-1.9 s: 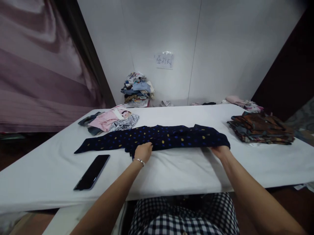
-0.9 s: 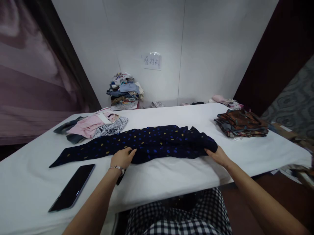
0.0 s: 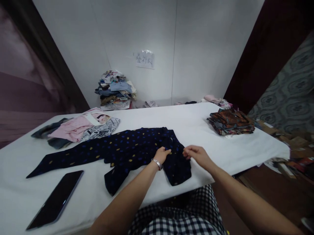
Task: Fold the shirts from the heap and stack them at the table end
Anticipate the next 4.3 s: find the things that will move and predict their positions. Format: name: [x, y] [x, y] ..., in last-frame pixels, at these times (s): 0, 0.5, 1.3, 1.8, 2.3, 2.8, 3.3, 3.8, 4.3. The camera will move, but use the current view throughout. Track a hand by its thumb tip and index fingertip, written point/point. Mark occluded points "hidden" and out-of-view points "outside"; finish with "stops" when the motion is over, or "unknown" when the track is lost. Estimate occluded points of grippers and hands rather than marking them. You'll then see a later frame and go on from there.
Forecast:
navy shirt with blue and yellow dots: [140, 148] [141, 148] [155, 147] [154, 147] [165, 132] [161, 135] [162, 137] stops
left hand: [173, 150]/[170, 152] [178, 153]/[180, 149] [148, 143]/[149, 141] [137, 145]/[136, 147] [154, 95]/[151, 89] [147, 164]/[151, 154] [126, 165]/[133, 158] [154, 164]/[162, 155] [136, 159]/[137, 151]
right hand: [184, 152]/[182, 154] [179, 139]/[179, 140] [197, 123]/[195, 113] [197, 120]/[193, 111] [202, 106]/[204, 101] [198, 143]/[191, 139] [198, 147]/[193, 148] [178, 176]/[173, 155] [208, 131]/[205, 130]

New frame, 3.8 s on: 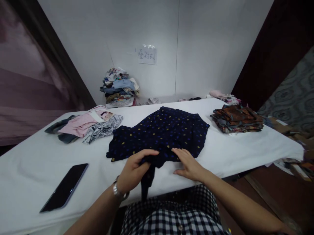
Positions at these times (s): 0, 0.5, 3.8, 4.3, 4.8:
navy shirt with blue and yellow dots: [162, 135] [161, 134] [167, 135] [171, 138] [166, 140]
left hand: [150, 160]/[158, 152] [136, 154]/[137, 147] [114, 158]/[111, 160] [119, 155]/[118, 151] [116, 149]/[112, 154]
right hand: [175, 172]/[171, 151] [208, 129]/[206, 127] [217, 135]/[218, 138] unknown

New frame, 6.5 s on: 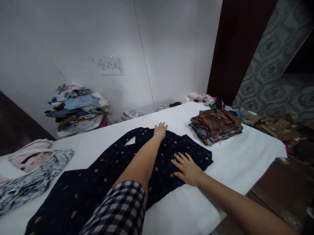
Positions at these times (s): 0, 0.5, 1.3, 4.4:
navy shirt with blue and yellow dots: [135, 166] [140, 174] [130, 179] [122, 186]
left hand: [165, 133]/[168, 127] [134, 114]/[136, 113] [131, 211]/[124, 199] [46, 232]/[46, 221]
right hand: [175, 173]/[171, 160] [175, 173]/[172, 160] [177, 171]/[176, 163] [204, 164]/[198, 162]

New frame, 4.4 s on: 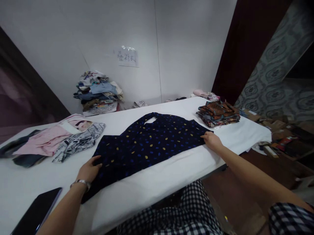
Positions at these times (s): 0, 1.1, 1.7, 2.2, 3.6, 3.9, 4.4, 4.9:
navy shirt with blue and yellow dots: [147, 145] [155, 145] [156, 145] [157, 147] [146, 145] [145, 148] stops
left hand: [102, 163]/[101, 158] [116, 176]/[118, 164] [105, 168]/[112, 161] [124, 132]/[124, 132] [122, 134]/[123, 134] [121, 145]/[126, 138] [102, 153]/[107, 152] [96, 163]/[103, 160]
right hand: [205, 138]/[201, 138] [174, 143]/[172, 136] unknown

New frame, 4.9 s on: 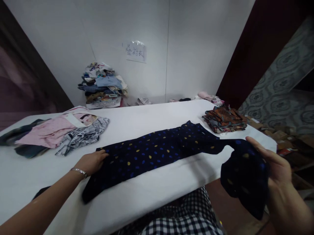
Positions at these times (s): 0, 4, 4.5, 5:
navy shirt with blue and yellow dots: [152, 151] [154, 151] [151, 153] [160, 150]
left hand: [101, 159]/[107, 157] [96, 151]/[98, 154] unknown
right hand: [257, 150]/[251, 139] [195, 126]/[191, 122] [192, 126]/[194, 127] [171, 142]/[170, 136]

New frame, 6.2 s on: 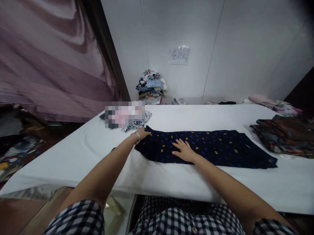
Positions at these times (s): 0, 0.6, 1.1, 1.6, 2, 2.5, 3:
navy shirt with blue and yellow dots: [201, 148] [211, 145] [210, 146] [193, 148] [204, 146] stops
left hand: [151, 134]/[149, 134] [173, 135]/[169, 133] [172, 136]/[170, 134] [153, 141]/[151, 140] [175, 128]/[170, 124] [181, 139]/[178, 136] [183, 138]/[178, 137]
right hand: [172, 152]/[172, 143] [192, 144]/[195, 137] [190, 143]/[190, 136] [164, 148]/[167, 135] [185, 134]/[179, 133] [207, 146]/[210, 138] [210, 145]/[210, 134]

